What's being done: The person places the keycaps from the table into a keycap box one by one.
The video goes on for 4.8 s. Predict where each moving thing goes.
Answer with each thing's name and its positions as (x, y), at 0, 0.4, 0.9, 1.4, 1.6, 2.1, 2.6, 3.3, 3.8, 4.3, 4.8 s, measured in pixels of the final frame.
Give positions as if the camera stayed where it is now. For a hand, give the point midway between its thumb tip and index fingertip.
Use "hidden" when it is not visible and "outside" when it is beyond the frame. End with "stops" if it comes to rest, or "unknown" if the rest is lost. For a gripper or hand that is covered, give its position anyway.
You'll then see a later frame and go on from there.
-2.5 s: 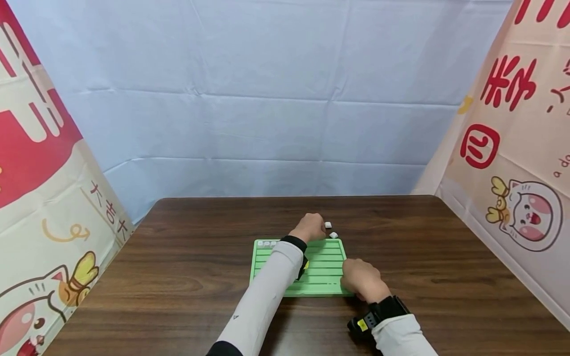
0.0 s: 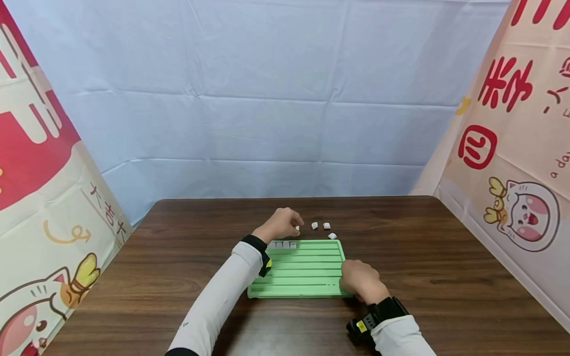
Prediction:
small white keycap: (297, 228) (294, 230) (294, 231) (293, 233) (293, 232) (294, 230) (294, 230) (295, 232) (297, 232) (298, 236) (301, 243)
left hand: (308, 228) (303, 232) (304, 234) (304, 235) (303, 234) (304, 232) (305, 233) (303, 233) (304, 234) (306, 239) (307, 244)

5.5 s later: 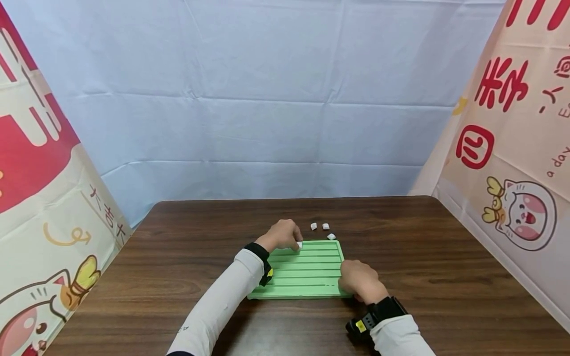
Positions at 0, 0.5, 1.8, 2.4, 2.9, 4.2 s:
left hand: (307, 246) (306, 247) (306, 243) (298, 236) (288, 233) (269, 242)
right hand: (353, 283) (353, 282) (354, 283) (354, 282) (354, 274) (345, 252)

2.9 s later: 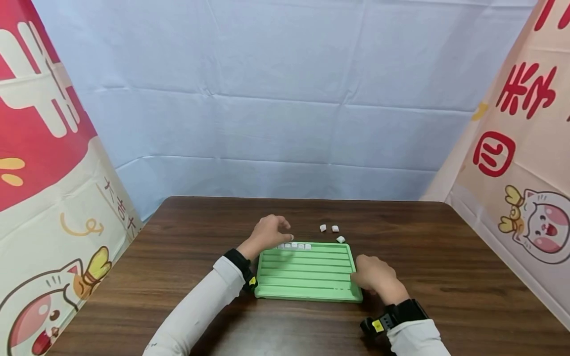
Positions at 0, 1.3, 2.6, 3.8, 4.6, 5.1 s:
left hand: (298, 233) (278, 241) (268, 268) (268, 275) (266, 279) (266, 279)
right hand: (364, 277) (355, 254) (349, 245) (350, 242) (348, 241) (347, 238)

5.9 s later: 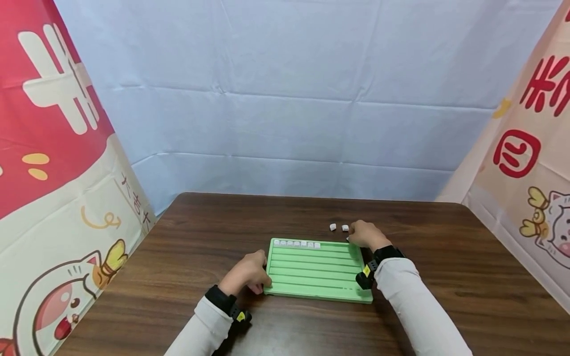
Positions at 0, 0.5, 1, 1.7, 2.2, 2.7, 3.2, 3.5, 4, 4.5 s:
right hand: (355, 236) (354, 237) (357, 234) (362, 234) (363, 235) (362, 236) (355, 227) (353, 230) (348, 235) (344, 240)

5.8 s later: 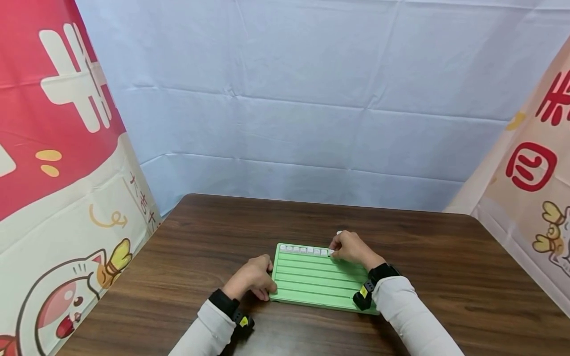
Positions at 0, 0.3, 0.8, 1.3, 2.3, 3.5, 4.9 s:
right hand: (337, 254) (337, 255) (337, 254) (337, 253) (337, 249) (343, 235) (345, 239)

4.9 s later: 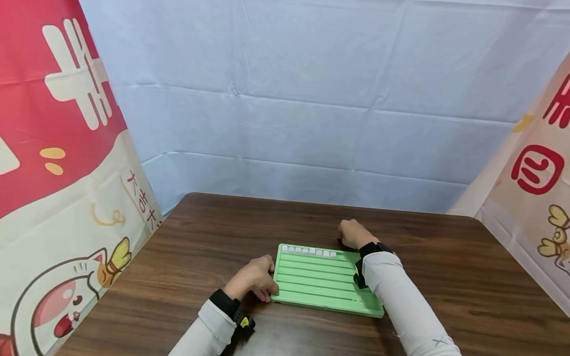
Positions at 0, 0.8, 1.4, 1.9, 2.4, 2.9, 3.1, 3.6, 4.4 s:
small white keycap: hidden hidden (340, 234) (344, 234) (341, 240) (343, 240) (341, 242) (343, 245) (341, 254)
right hand: (348, 240) (346, 237) (343, 233) (348, 235) (347, 241) (349, 242) (349, 244) (351, 246) (347, 256)

